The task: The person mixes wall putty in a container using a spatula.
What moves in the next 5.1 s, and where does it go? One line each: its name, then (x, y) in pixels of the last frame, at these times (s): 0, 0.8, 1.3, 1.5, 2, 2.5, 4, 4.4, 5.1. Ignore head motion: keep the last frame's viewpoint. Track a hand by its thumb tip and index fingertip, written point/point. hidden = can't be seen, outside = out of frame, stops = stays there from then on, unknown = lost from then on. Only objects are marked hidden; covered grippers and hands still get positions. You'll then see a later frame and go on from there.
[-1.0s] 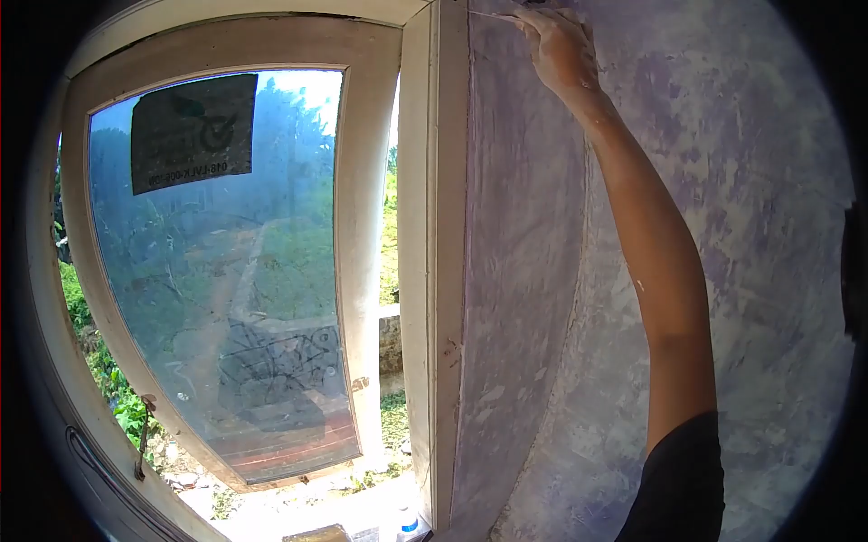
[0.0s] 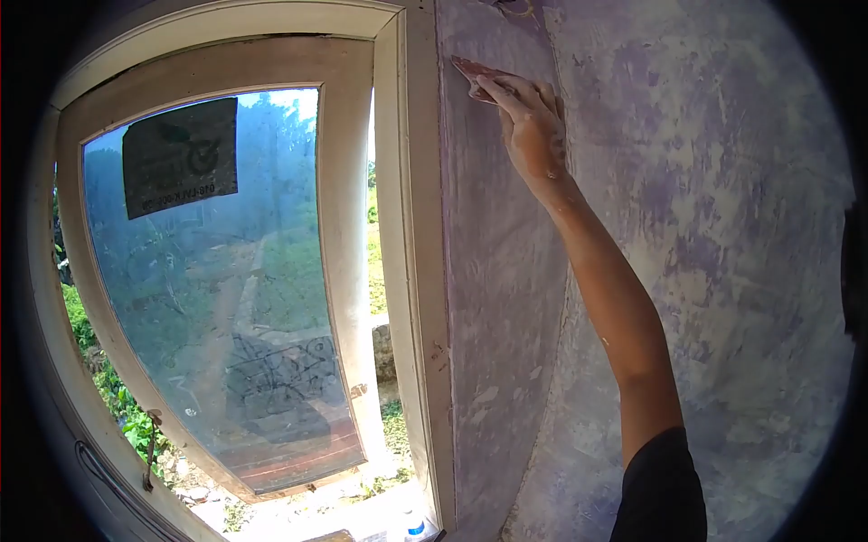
metal putty knife with grey handle: hidden hidden hidden hidden outside outside (349, 539) outside outside
red plastic putty spreader: (481, 79) (476, 73) (473, 93) (476, 136) (433, 520) outside (365, 535) stops
left hand: outside outside/(405, 541) (405, 539)/(397, 532) (405, 540)/(396, 533) outside outside outside outside outside
right hand: (499, 98)/(486, 78) (497, 95)/(479, 75) (494, 121)/(476, 96) (493, 165)/(474, 139) (436, 525)/(434, 520) outside outside/(359, 539) outside/(345, 540) outside

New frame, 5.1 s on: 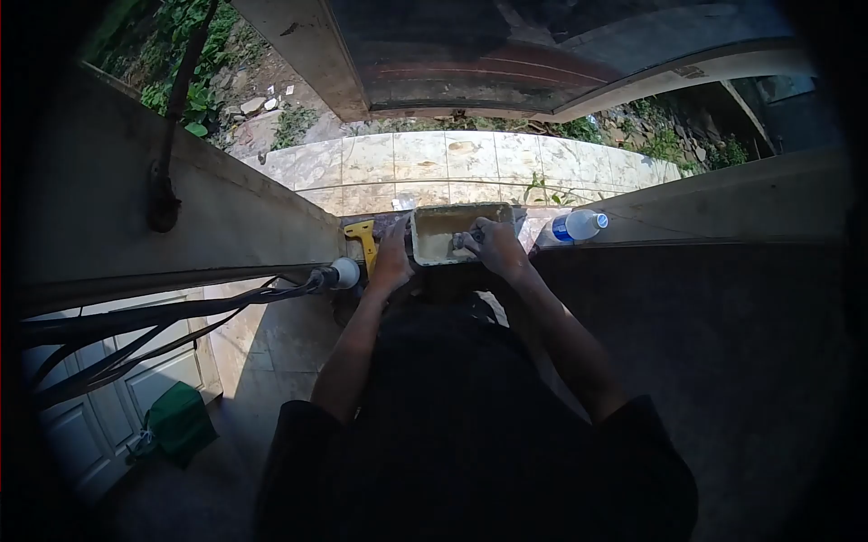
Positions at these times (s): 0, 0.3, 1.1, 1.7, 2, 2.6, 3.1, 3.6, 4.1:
metal putty knife with grey handle: (460, 241) (452, 231) (451, 242) (445, 242) (447, 239) (456, 233) (480, 237) (448, 237) (455, 240)
right hand: (461, 237)/(475, 234) (456, 228)/(467, 227) (449, 237)/(463, 235) (445, 236)/(462, 231) (443, 236)/(462, 231) (451, 235)/(466, 230) (477, 232)/(492, 231) (453, 233)/(462, 231) (452, 237)/(464, 231)

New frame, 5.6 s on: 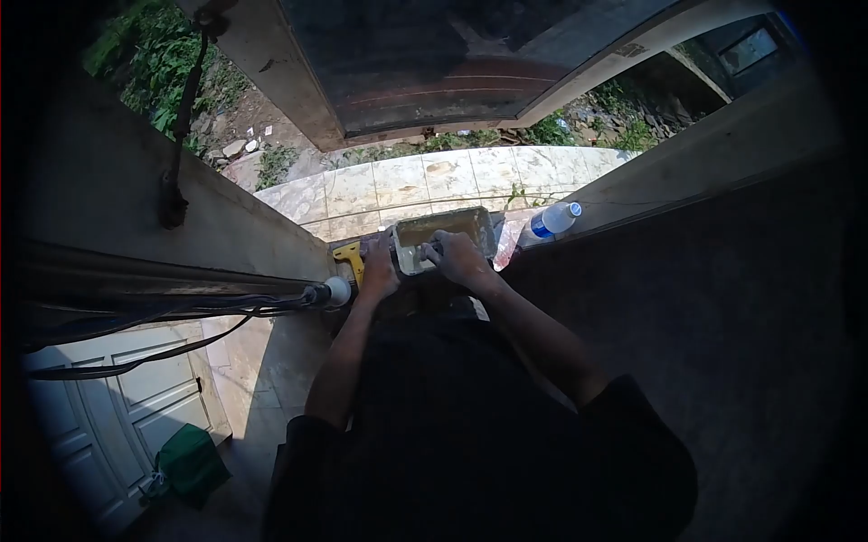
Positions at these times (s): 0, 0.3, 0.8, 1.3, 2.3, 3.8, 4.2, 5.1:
metal putty knife with grey handle: (425, 251) (433, 239) (418, 248) (465, 234) (421, 245) (450, 239) (477, 228) (427, 250)
right hand: (424, 247)/(435, 246) (435, 234)/(447, 233) (413, 240)/(427, 241) (459, 232)/(474, 229) (420, 240)/(428, 240) (448, 237)/(463, 236) (470, 232)/(483, 227) (432, 241)/(439, 241)

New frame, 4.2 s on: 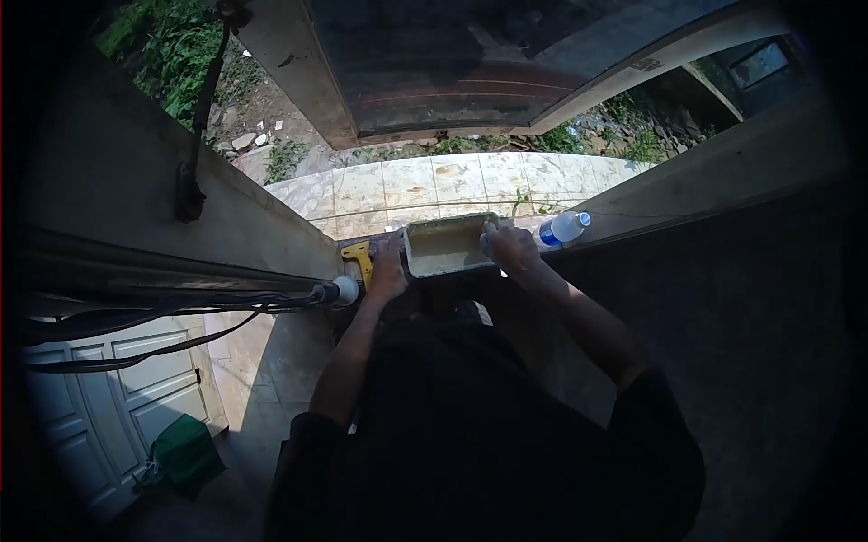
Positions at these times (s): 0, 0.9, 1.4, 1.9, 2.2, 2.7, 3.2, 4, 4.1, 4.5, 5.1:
metal putty knife with grey handle: (487, 233) (438, 253) (475, 239) (465, 255) (443, 254) (464, 235) (470, 243) (439, 250) (440, 250) (439, 247) (435, 245)
right hand: (480, 237)/(493, 233) (443, 244)/(450, 245) (477, 234)/(489, 231) (466, 255)/(473, 248) (443, 250)/(451, 248) (467, 238)/(476, 232) (465, 246)/(476, 243) (447, 242)/(453, 250) (447, 241)/(455, 250) (433, 241)/(447, 246) (428, 239)/(443, 246)

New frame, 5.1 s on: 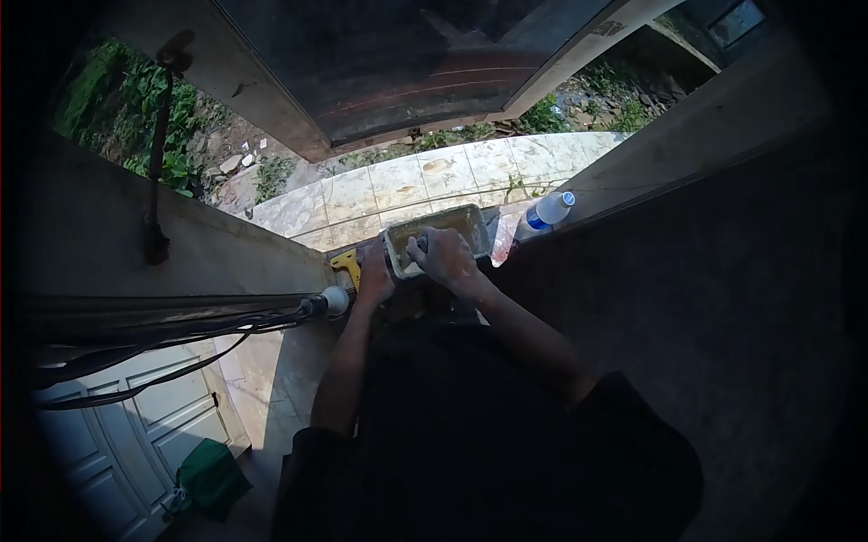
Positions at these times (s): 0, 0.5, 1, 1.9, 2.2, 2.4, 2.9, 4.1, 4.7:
metal putty knife with grey handle: (415, 245) (410, 244) (426, 235) (449, 257) (458, 250) (460, 254) (460, 245) (433, 247) (410, 250)
right hand: (407, 240)/(424, 245) (403, 238)/(420, 243) (417, 233)/(435, 236) (458, 260)/(464, 250) (469, 261)/(476, 248) (471, 265)/(478, 251) (463, 250)/(466, 232) (434, 244)/(437, 231) (409, 247)/(409, 231)

